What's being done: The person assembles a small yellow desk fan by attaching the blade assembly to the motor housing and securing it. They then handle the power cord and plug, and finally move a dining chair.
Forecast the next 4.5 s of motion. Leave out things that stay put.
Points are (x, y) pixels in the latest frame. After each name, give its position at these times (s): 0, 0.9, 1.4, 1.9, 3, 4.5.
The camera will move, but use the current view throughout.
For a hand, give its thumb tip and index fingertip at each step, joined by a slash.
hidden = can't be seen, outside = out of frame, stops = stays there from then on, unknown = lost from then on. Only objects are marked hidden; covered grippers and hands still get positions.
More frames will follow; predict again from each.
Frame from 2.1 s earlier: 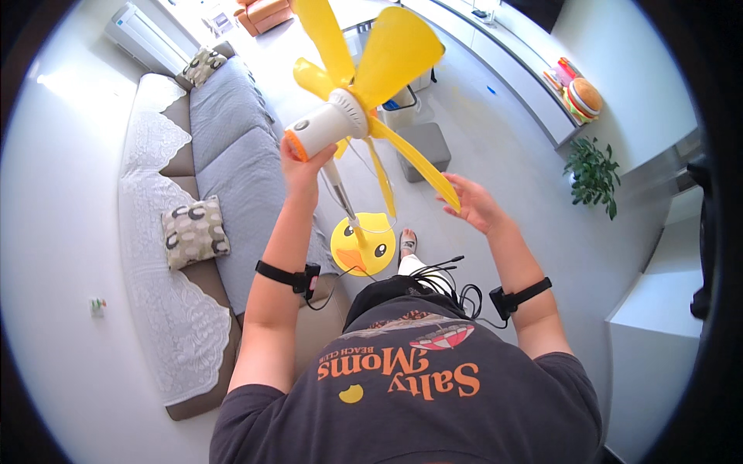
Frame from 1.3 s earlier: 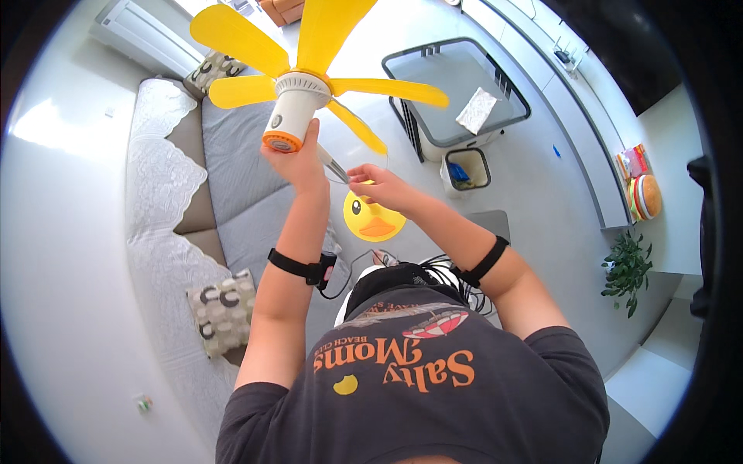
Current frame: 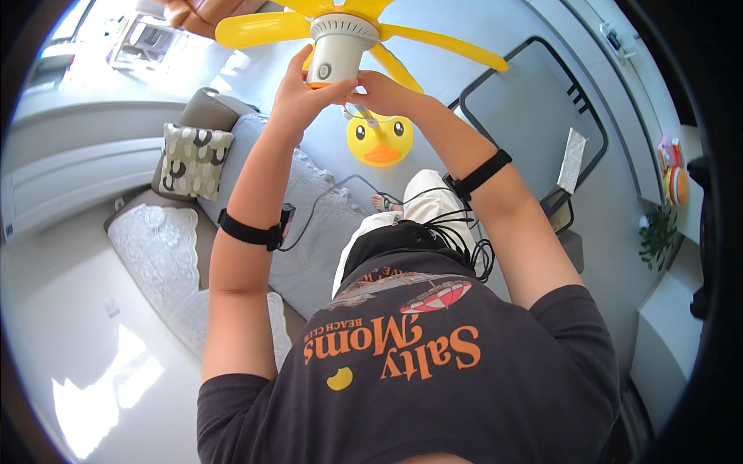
yellow pedestal fan with duck base: (340, 46) (310, 21) (343, 11) (363, 41) (338, 72) outside
left hand: (351, 88)/(312, 55) (304, 35)/(301, 18) (273, 85)/(283, 67) (291, 90)/(299, 84) (344, 100)/(342, 94) (311, 92)/(296, 96)
right hand: (345, 100)/(335, 82) (332, 67)/(339, 49) (327, 23)/(334, 34) (343, 68)/(345, 73) (352, 119)/(357, 117) (335, 110)/(329, 108)

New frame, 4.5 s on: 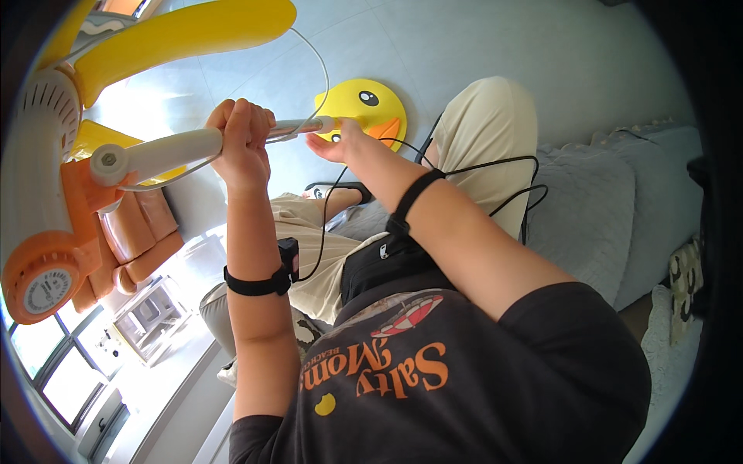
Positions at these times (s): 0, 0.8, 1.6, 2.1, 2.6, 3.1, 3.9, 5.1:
yellow pedestal fan with duck base: (46, 151) (46, 159) (52, 167) (51, 123) (99, 102) (64, 94) (40, 183) (71, 208)
left hand: (241, 101)/(237, 140) (233, 107)/(234, 144) (229, 108)/(229, 146) (231, 87)/(239, 121) (243, 62)/(245, 94) (295, 98)/(288, 113) (282, 111)/(277, 133) (229, 114)/(222, 147)
right hand: (332, 121)/(325, 130) (312, 115)/(312, 115) (304, 146)/(313, 140) (306, 139)/(312, 122) (330, 121)/(331, 84) (326, 136)/(321, 122) (323, 145)/(315, 134) (300, 126)/(313, 127)

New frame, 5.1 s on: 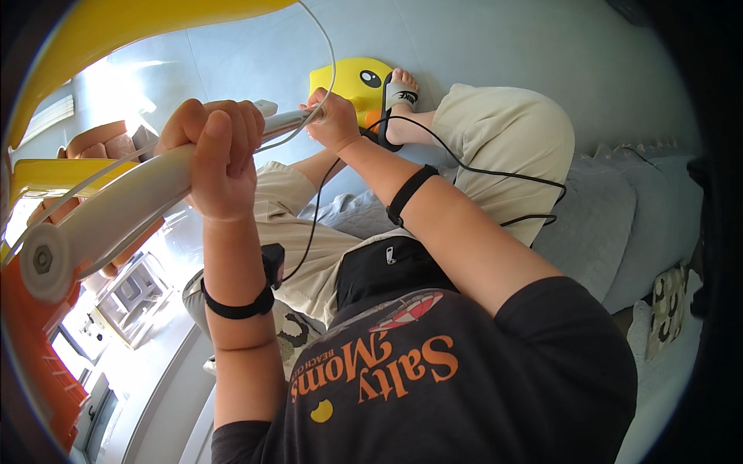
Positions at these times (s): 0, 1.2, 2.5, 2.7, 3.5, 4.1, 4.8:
yellow pedestal fan with duck base: (35, 232) (21, 187) (33, 110) hidden (62, 88) (68, 92) hidden
left hand: (216, 111)/(205, 154) (218, 117)/(200, 152) (338, 113)/(316, 97) (327, 112)/(318, 89) (330, 110)/(316, 90) (333, 115)/(324, 87) (338, 111)/(328, 84)
right hand: (298, 106)/(312, 108) (310, 132)/(312, 120) (311, 106)/(277, 56) (280, 140)/(232, 106) (252, 134)/(239, 103) (249, 137)/(246, 107) (222, 151)/(217, 114)

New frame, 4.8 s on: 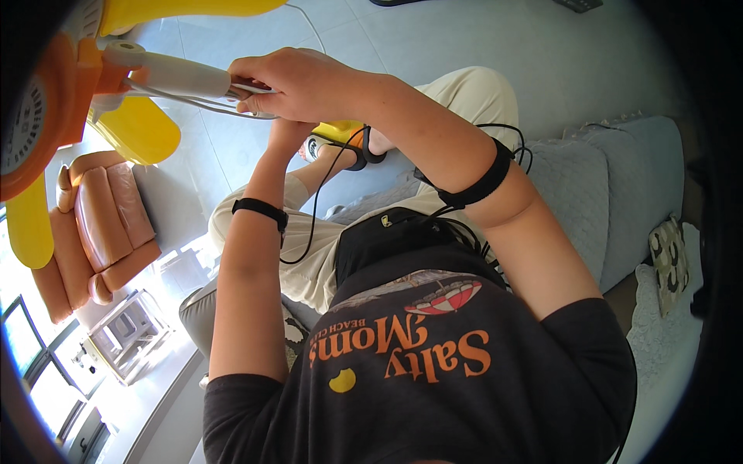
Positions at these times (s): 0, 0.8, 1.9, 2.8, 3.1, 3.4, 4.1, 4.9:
yellow pedestal fan with duck base: (70, 64) (70, 60) (75, 52) (53, 72) (34, 150) (35, 124) (45, 99) (65, 112)
left hand: (324, 118)/(314, 98) (325, 121)/(318, 102) (315, 115)/(303, 100) (261, 77)/(257, 63) (284, 81)/(275, 70) (276, 63)/(264, 59) (274, 88)/(265, 76) (283, 70)/(274, 81)
right hand: (240, 113)/(236, 91) (238, 108)/(239, 88) (238, 107)/(238, 88) (199, 122)/(219, 115) (199, 127)/(227, 118) (227, 103)/(229, 84) (237, 88)/(233, 81) (298, 129)/(302, 97)

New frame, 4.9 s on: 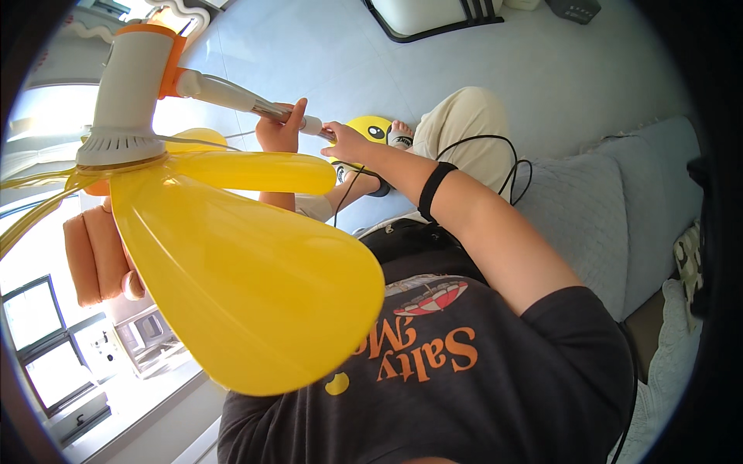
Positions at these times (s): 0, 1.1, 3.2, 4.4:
yellow pedestal fan with duck base: (128, 116) (118, 112) (157, 141) (186, 141)
left hand: (302, 101)/(296, 110) (275, 90)/(283, 107) (293, 102)/(295, 121) (306, 115)/(302, 126)
right hand: (321, 153)/(326, 127) (343, 124)/(346, 122) (370, 120)/(371, 122) (371, 124)/(372, 127)

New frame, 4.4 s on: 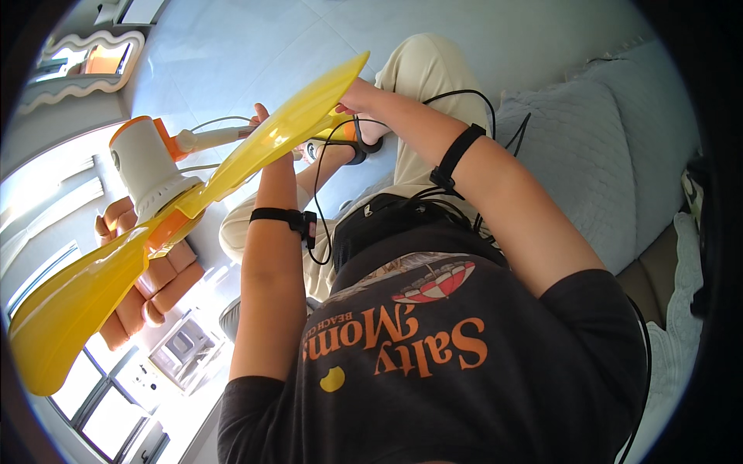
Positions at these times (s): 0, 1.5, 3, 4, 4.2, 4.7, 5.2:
yellow pedestal fan with duck base: (151, 174) (112, 198) (224, 162) stops
left hand: (258, 107)/(257, 117) (237, 107)/(246, 120) (265, 121)/(256, 117) (209, 256)/(220, 257) (160, 256)/(170, 248) (74, 235)/(83, 222) (192, 146)/(187, 144)
right hand: (324, 96)/(327, 98) (325, 98)/(328, 100) (316, 107)/(319, 109) (248, 134)/(262, 129) (250, 133)/(264, 128) (248, 134)/(266, 125) (248, 130)/(263, 134)

